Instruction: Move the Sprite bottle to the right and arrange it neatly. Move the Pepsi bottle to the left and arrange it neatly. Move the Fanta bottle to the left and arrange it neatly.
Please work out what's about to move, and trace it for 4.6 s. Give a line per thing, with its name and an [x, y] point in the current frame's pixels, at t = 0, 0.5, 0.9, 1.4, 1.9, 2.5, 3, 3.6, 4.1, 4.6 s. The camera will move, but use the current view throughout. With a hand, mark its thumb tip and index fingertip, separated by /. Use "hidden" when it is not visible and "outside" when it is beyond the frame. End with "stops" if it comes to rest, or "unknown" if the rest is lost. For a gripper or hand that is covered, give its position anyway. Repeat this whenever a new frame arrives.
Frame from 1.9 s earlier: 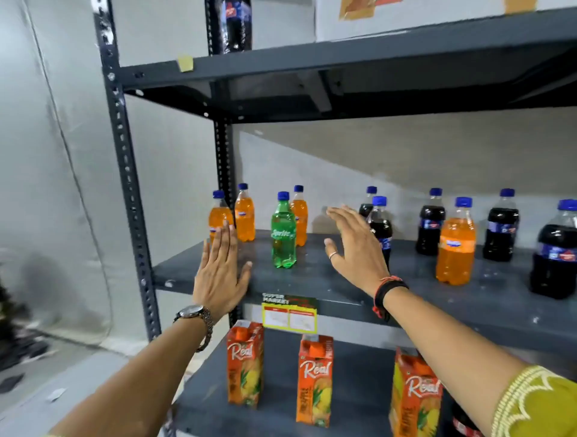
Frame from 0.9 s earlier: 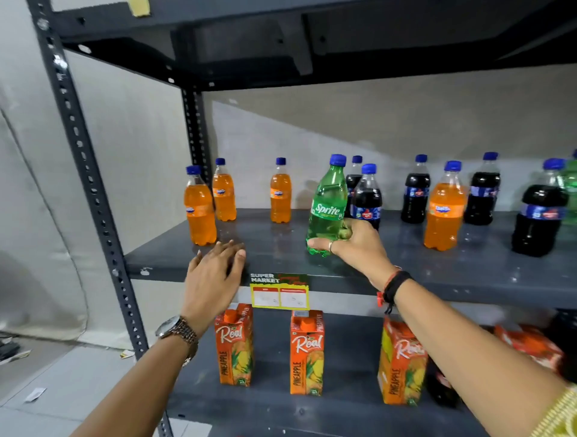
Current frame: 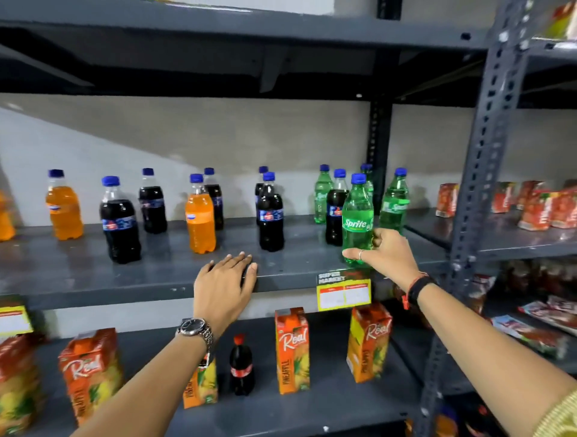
green Sprite bottle: [358, 221] [371, 211] stops
dark cola bottle with blue cap: [336, 209] [336, 209] [336, 209] [337, 209] [264, 216] [232, 217] stops
orange Fanta bottle: [200, 215] [200, 215] [200, 215] [200, 215] [200, 215] [200, 215] [200, 215] [160, 214] [7, 229] outside
left hand: [250, 266]/[248, 261] [250, 264]/[246, 262] [249, 265]/[245, 265] [227, 282]/[218, 265] [134, 273]/[139, 269] [116, 279]/[127, 276] [117, 279]/[128, 274] [46, 271]/[71, 264] outside outside
right hand: [343, 250]/[358, 237] [358, 241]/[371, 229] [367, 188]/[368, 167] [330, 185]/[339, 177] [259, 180]/[263, 170] [222, 189]/[231, 179] [187, 170]/[194, 148] [136, 175]/[144, 165] outside outside

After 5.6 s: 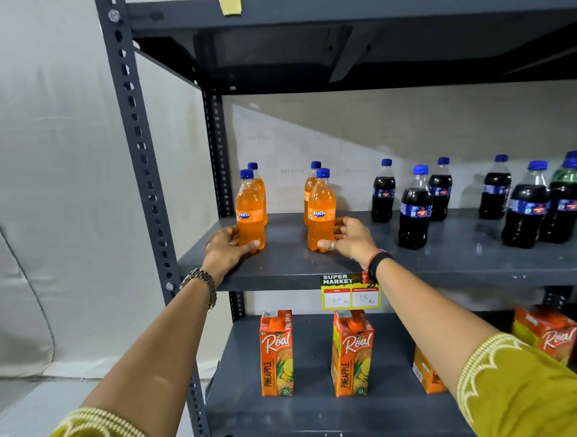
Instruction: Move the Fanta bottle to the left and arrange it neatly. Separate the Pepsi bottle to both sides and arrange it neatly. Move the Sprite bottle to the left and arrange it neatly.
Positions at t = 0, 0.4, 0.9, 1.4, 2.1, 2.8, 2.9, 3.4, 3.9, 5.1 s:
dark cola bottle with blue cap: [527, 206] [527, 206] [527, 206] [527, 206] [514, 206] [485, 207] stops
left hand: [261, 244]/[239, 228] [260, 245]/[238, 228] [251, 231]/[243, 211] [417, 225]/[393, 206] [432, 242]/[402, 230] [436, 239]/[403, 227] [436, 239]/[403, 227] [434, 236]/[397, 218] [522, 230]/[516, 221] outside/[539, 226]
right hand: [316, 244]/[332, 224] [318, 243]/[332, 223] [380, 227]/[388, 215] [531, 221]/[567, 201] [504, 237]/[517, 219] [482, 240]/[484, 222] [483, 241]/[485, 222] [490, 225]/[495, 214] outside outside

